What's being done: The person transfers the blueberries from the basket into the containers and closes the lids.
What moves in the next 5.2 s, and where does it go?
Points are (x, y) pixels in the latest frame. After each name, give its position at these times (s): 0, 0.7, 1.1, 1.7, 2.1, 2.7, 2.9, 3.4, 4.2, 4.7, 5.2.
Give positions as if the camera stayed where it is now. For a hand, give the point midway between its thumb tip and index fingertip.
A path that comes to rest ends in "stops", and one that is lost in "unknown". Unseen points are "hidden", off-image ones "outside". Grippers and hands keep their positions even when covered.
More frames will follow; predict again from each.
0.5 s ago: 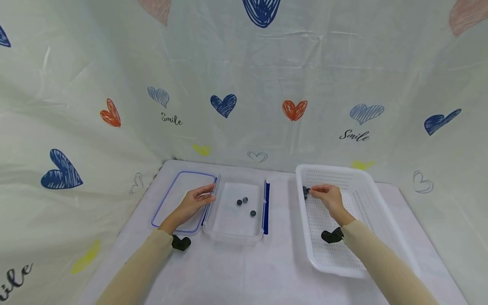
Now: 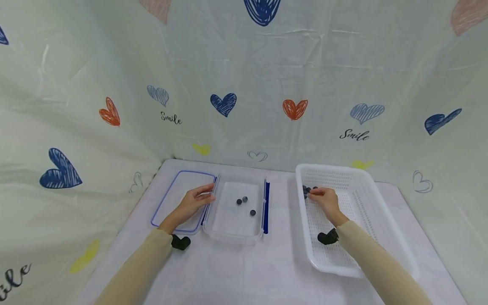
blueberry: (306, 197) hidden hidden hidden hidden (307, 197) (309, 195) (313, 190) (315, 176) (306, 170) (294, 169)
right hand: (308, 196) (306, 199) (305, 199) (305, 199) (305, 199) (307, 198) (309, 197) (314, 191) (317, 177) (308, 171) (294, 169)

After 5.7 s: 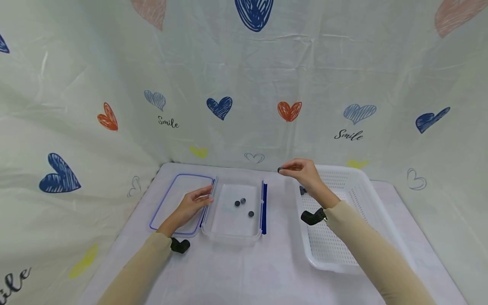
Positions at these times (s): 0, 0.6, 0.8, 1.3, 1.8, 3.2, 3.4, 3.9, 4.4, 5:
blueberry: (279, 169) (266, 176) (262, 180) (254, 187) (251, 197) (240, 204) stops
right hand: (279, 170) (266, 177) (262, 180) (254, 189) (251, 193) (295, 175) (301, 176) (310, 179) (315, 182) (314, 187)

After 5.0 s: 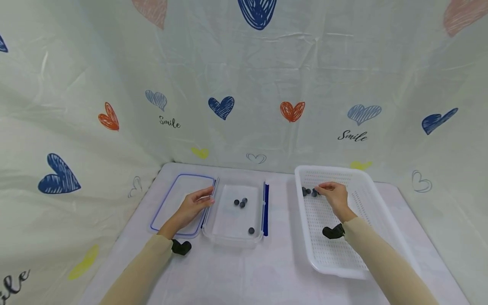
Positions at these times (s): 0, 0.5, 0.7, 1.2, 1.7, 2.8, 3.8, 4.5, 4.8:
blueberry: (314, 194) (314, 194) (314, 194) (314, 195) (314, 195) (317, 193) (319, 188) (320, 182) (322, 179)

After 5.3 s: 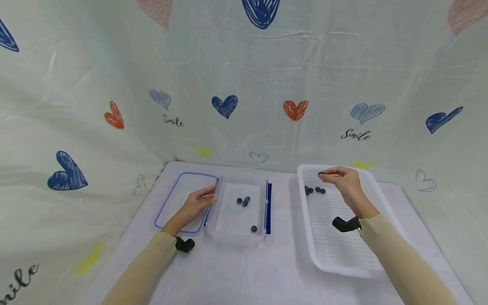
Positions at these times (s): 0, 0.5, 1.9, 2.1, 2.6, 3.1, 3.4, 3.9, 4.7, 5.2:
blueberry: (319, 175) (306, 172) (259, 186) (256, 189) (253, 204) stops
right hand: (321, 175) (306, 173) (259, 187) (256, 190) (255, 191) (269, 182) (284, 177) (305, 175) (320, 180) (325, 183)

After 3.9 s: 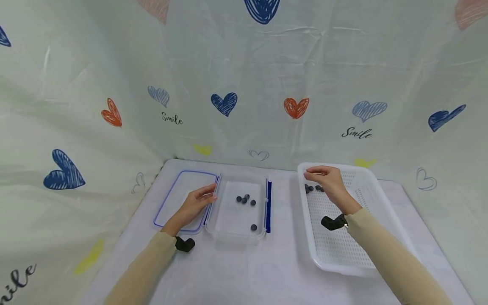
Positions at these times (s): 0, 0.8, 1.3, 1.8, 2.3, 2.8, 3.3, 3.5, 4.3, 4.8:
blueberry: (322, 189) (322, 189) (322, 189) (322, 189) (323, 188) (323, 189) (326, 189) (328, 187) (330, 182) (329, 179)
right hand: (306, 173) (321, 178) (325, 182) (326, 185) (323, 188) (323, 190) (326, 190) (329, 188) (331, 182) (330, 177)

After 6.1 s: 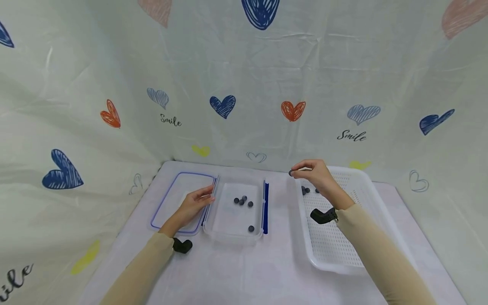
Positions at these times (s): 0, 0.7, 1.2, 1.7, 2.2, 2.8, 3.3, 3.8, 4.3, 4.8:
blueberry: (291, 173) (267, 178) (254, 186) (250, 196) (249, 198) (251, 222) stops
right hand: (290, 172) (266, 178) (253, 187) (247, 197) (247, 197) (258, 187) (274, 178) (294, 176) (306, 177) (312, 179)

